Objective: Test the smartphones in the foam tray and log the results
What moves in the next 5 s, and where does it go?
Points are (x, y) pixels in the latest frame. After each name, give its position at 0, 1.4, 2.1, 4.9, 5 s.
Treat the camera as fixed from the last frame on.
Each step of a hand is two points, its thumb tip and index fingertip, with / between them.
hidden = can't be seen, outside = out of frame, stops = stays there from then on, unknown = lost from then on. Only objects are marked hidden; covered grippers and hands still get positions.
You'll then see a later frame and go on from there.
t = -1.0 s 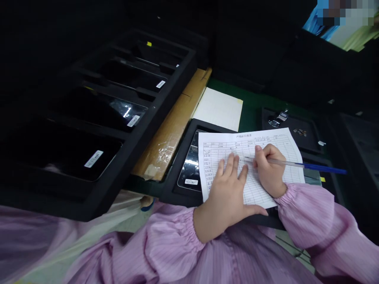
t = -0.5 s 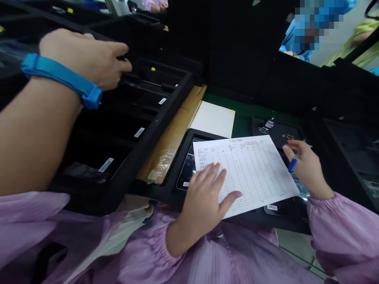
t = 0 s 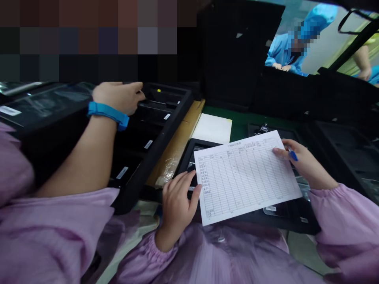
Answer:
white paper log sheet: (246, 176) (229, 134) stops
blue ballpoint pen: (292, 154) (228, 129) stops
black foam tray with three phones: (246, 189) (246, 189) (251, 184) (195, 183) (157, 181)
left hand: (198, 185)/(196, 173) (204, 125)/(200, 124) (211, 168)/(204, 157) (128, 274)/(144, 226) (105, 257)/(136, 220)

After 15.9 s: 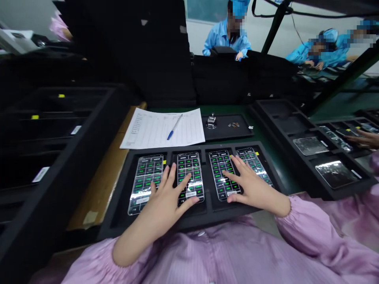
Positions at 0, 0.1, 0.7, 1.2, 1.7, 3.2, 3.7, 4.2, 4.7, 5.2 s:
black foam tray with four phones: (198, 183) (198, 183) (203, 183) (206, 184) stops
smartphone with yellow tab: (146, 184) (146, 184) (150, 184) (147, 185) (147, 185) hidden (131, 187) (147, 170) (157, 187) (157, 195)
small metal USB plug: hidden hidden hidden hidden hidden (233, 127) (244, 118) (206, 179) (186, 218) hidden
left hand: (197, 195)/(190, 175) (196, 190)/(189, 171) (114, 209)/(119, 181) (154, 219)/(163, 202) (140, 224)/(148, 201) unknown
right hand: (224, 202)/(222, 172) (222, 196)/(221, 167) (281, 180)/(276, 167) (231, 198)/(222, 188) (231, 200)/(219, 184) (229, 122)/(231, 124) (244, 112)/(243, 115) (201, 187)/(204, 190) (181, 231)/(199, 234) (176, 229)/(196, 225)

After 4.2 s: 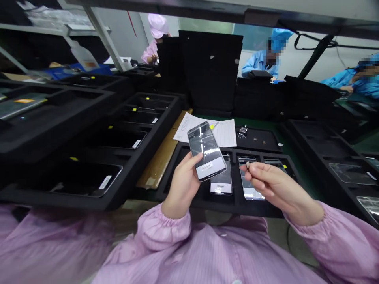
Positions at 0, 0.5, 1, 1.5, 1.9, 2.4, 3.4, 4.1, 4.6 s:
smartphone with yellow tab: (207, 151) (218, 160) (220, 164) (185, 172) (189, 172) stops
smartphone with yellow tab: (221, 176) (221, 176) (221, 176) (221, 176) (221, 176) (226, 167) (231, 160) (221, 174) (219, 173)
small metal USB plug: (248, 165) (228, 191) hidden hidden hidden hidden hidden hidden hidden
small metal USB plug: hidden hidden hidden hidden (245, 183) (245, 190) (244, 192) hidden hidden
left hand: (205, 154)/(205, 149) (216, 161)/(213, 156) (219, 167)/(216, 161) (185, 171)/(183, 159) (231, 180)/(218, 160) (229, 169)/(225, 160) (233, 164)/(224, 158) (229, 173)/(227, 159) unknown
right hand: (246, 168)/(243, 175) (226, 196)/(234, 208) (219, 198)/(229, 205) (243, 179)/(239, 175) (247, 179)/(242, 178) (248, 195)/(250, 201) (243, 193)/(243, 198) (259, 137)/(264, 140) (286, 160)/(283, 160)

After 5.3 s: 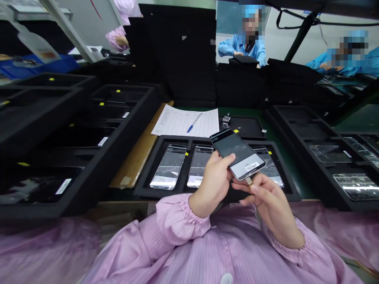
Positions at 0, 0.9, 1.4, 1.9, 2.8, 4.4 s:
smartphone with yellow tab: (237, 154) (238, 167) (234, 167) stops
smartphone with yellow tab: (268, 166) (268, 166) (265, 165) (264, 159) (263, 138) (265, 170)
small metal USB plug: hidden (244, 128) (254, 120) (290, 164) (284, 173) hidden
left hand: (238, 154)/(234, 149) (238, 171)/(234, 156) (273, 184)/(258, 156) unknown
right hand: (250, 185)/(253, 194) (240, 130)/(242, 131) (251, 120)/(254, 122) (293, 167)/(289, 163) (281, 175)/(277, 182) (249, 175)/(240, 181)

